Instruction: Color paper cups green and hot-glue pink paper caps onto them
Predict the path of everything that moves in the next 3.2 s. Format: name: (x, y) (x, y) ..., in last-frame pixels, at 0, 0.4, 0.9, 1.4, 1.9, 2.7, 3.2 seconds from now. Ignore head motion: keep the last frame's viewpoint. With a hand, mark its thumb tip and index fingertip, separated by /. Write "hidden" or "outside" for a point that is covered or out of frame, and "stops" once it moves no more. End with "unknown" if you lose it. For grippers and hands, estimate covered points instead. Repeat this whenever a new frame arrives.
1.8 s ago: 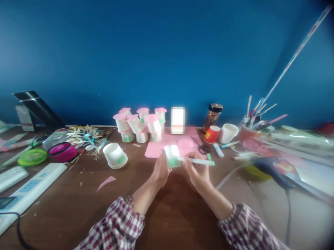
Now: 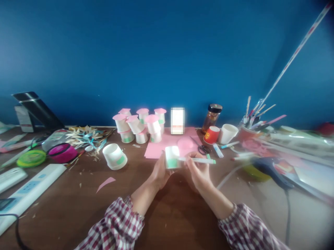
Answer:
left hand: (164, 149)/(177, 154) (165, 149)/(176, 154) (163, 149)/(175, 154) (163, 149)/(175, 154) (163, 149)/(173, 155) (163, 148)/(173, 156) (162, 148)/(171, 152)
right hand: (187, 156)/(188, 161) (188, 155)/(188, 160) (185, 158)/(186, 164) (186, 156)/(188, 164) (183, 160)/(183, 163) stops

